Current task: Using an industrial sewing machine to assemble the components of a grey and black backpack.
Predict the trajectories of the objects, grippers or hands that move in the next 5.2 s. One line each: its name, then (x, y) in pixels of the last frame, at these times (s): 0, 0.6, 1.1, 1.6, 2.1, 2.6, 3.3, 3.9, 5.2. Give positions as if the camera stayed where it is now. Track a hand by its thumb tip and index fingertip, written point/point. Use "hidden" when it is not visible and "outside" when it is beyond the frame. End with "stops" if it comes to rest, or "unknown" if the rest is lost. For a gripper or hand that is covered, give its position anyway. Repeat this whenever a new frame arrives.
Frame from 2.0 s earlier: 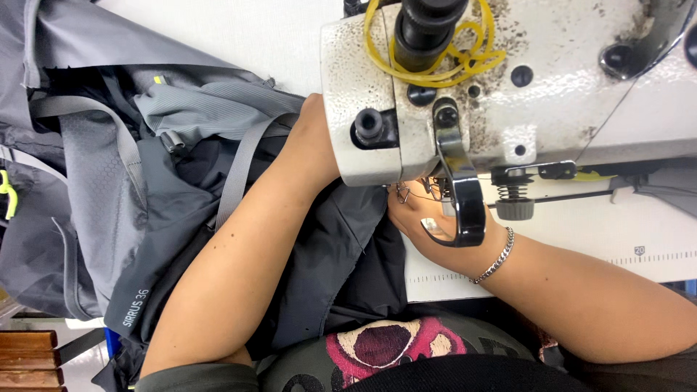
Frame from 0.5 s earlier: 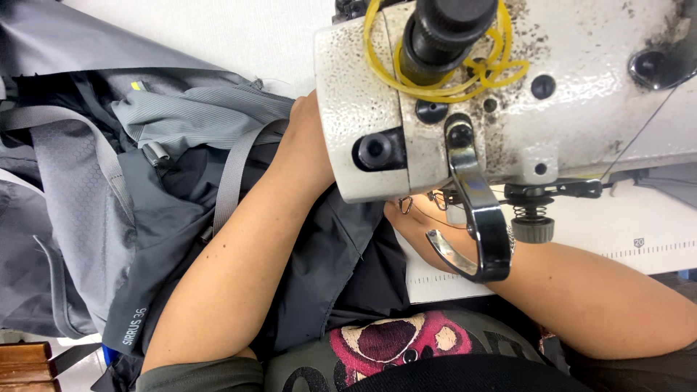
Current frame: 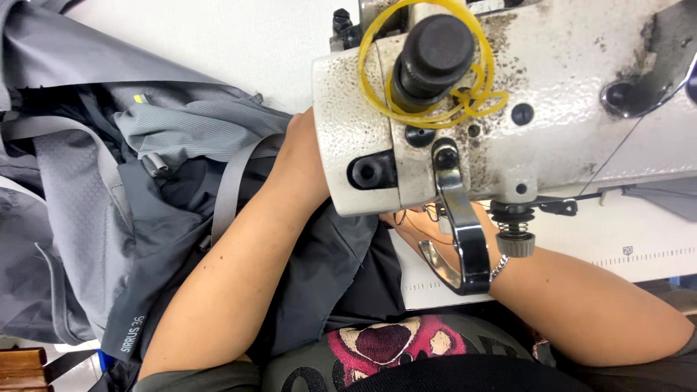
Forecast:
grey and black backpack: (163, 218) (167, 219) (169, 213) (169, 218) (177, 221) (174, 224) (173, 227) (175, 225) (159, 216)
left hand: (326, 172)/(314, 157) (315, 173)/(303, 154) (362, 139)/(342, 109) (385, 122)/(358, 81) (385, 127)/(355, 100) (390, 129)/(367, 81) (397, 131)/(361, 91) (392, 126)/(367, 87) (328, 285)/(328, 228)
right hand: (449, 161)/(436, 160) (433, 168)/(417, 175) (447, 166)/(421, 184) (391, 207)/(406, 200) (408, 197)/(407, 200) (400, 211)/(390, 202) (395, 211)/(390, 208) (395, 207)/(387, 204) (369, 289)/(349, 252)

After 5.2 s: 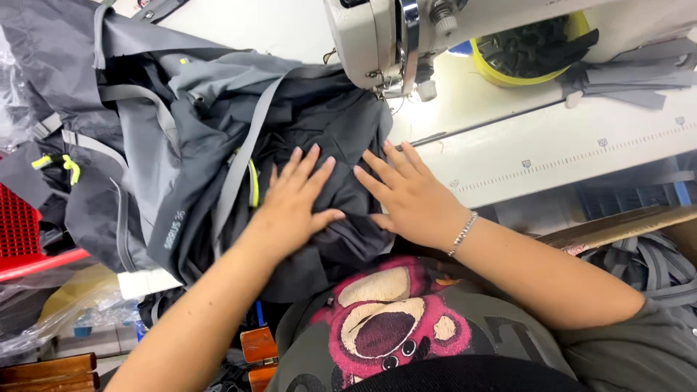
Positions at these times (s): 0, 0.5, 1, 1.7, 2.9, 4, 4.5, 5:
grey and black backpack: (207, 147) (174, 117) (188, 115) (197, 120) (198, 120) (198, 115) stops
left hand: (341, 217)/(336, 162) (321, 147)/(333, 131) (357, 163)/(371, 141) (369, 155)/(381, 128) (359, 143)/(376, 124) (373, 126)/(370, 130) (378, 118)/(369, 120) (358, 139)/(366, 123)
right hand: (376, 213)/(353, 171) (339, 264)/(328, 196) (340, 231)/(333, 222) (353, 202)/(356, 209) (332, 196)/(335, 205) (346, 193)/(351, 197) stops

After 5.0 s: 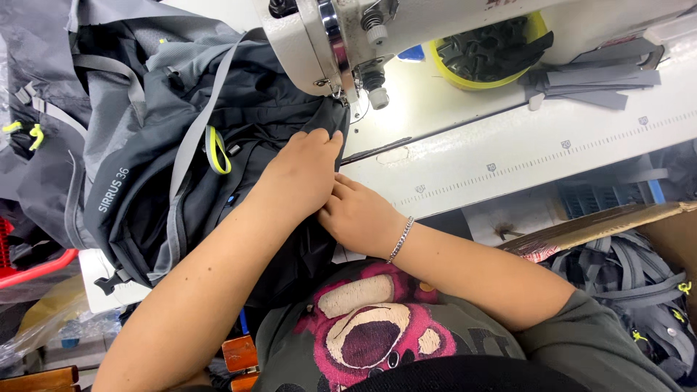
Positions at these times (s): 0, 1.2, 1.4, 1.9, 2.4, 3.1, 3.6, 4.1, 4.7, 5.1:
grey and black backpack: (163, 131) (170, 138) (169, 141) (151, 133) (172, 147) (168, 147) (174, 142) (182, 155) stops
left hand: (327, 151)/(335, 134) (353, 126)/(344, 138) (332, 147)/(331, 150) (264, 145)/(281, 124) (316, 177)/(305, 163) (322, 198)/(335, 166) (334, 194)/(334, 185) (355, 217)/(350, 204) (361, 230)/(361, 215) (361, 230)/(359, 224)
right hand: (321, 209)/(322, 207) (347, 186)/(348, 184) (349, 191)/(349, 185) (313, 233)/(306, 231) (351, 234)/(329, 233) (329, 249)/(326, 236) (331, 223)/(326, 214) (355, 261)/(344, 252) (362, 266)/(348, 258) (363, 266)/(350, 257)

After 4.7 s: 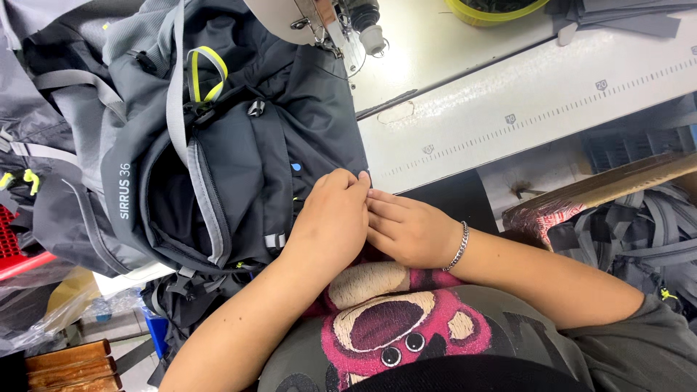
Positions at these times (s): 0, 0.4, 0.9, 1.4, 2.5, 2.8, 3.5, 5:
grey and black backpack: (163, 131) (162, 127) (159, 128) (160, 131) (154, 138) (160, 132) (151, 118) (159, 95)
left hand: (366, 197)/(366, 180) (368, 196)/(365, 190) (365, 192)/(365, 178) (337, 127)/(343, 108) (331, 90)/(337, 86) (331, 73)/(328, 77) (327, 98)/(323, 95) (373, 148)/(345, 117)
right hand: (369, 235)/(353, 227) (371, 235)/(356, 226) (376, 180)/(359, 162) (381, 202)/(362, 173) (364, 172)/(369, 162) (359, 157)/(364, 148) (352, 135)/(356, 127) (383, 161)/(362, 121)

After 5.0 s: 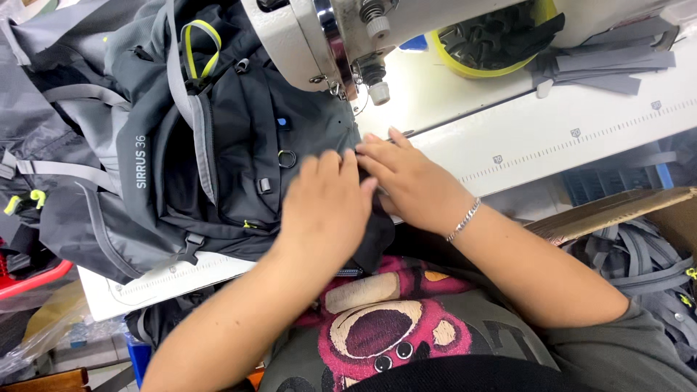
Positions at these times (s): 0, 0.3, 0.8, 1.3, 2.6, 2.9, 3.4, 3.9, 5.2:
grey and black backpack: (169, 131) (156, 133) (144, 134) (157, 132) (154, 115) (155, 122) (154, 128) (153, 127) (151, 107)
left hand: (368, 181)/(342, 152) (337, 208)/(321, 160) (342, 176)/(329, 151) (347, 173)/(348, 153) (350, 140)/(342, 119) (362, 180)/(344, 158) (356, 199)/(354, 178) (365, 195)/(368, 174) (348, 159)/(354, 147)
right hand: (377, 193)/(357, 156) (367, 216)/(341, 199) (349, 247)/(334, 234) (360, 246)/(357, 240) (366, 203)/(364, 201) (377, 217)/(370, 211) (368, 239)/(367, 232) (366, 237)/(366, 233) (358, 203)/(357, 205)

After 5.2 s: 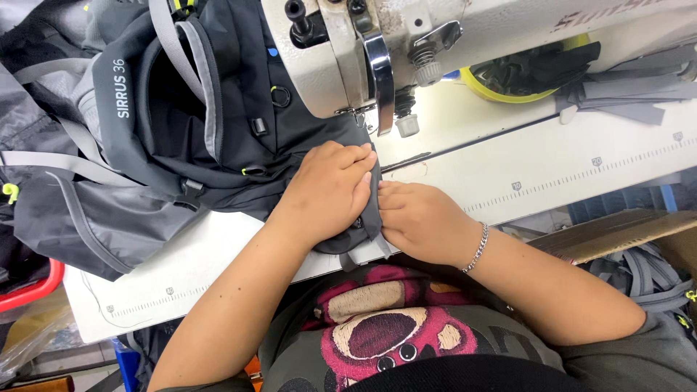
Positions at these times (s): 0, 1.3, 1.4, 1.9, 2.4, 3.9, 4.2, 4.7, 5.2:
grey and black backpack: (158, 114) (139, 104) (138, 104) (135, 104) (135, 119) (158, 116) (151, 119) (151, 110) (155, 108)
left hand: (369, 175)/(373, 162) (355, 144)/(354, 142) (355, 143)/(355, 141) (352, 141)/(350, 137) (325, 189)/(340, 169) (336, 218)/(363, 192) (336, 213)/(362, 192) (324, 201)/(355, 194) (318, 205)/(355, 191)
right hand: (377, 221)/(375, 223) (355, 186)/(354, 186) (355, 186)/(354, 185) (357, 181)/(354, 181) (371, 168)/(361, 171) (382, 220)/(377, 204) (388, 168)/(374, 166) (374, 160)/(369, 162) (383, 151)/(369, 153)

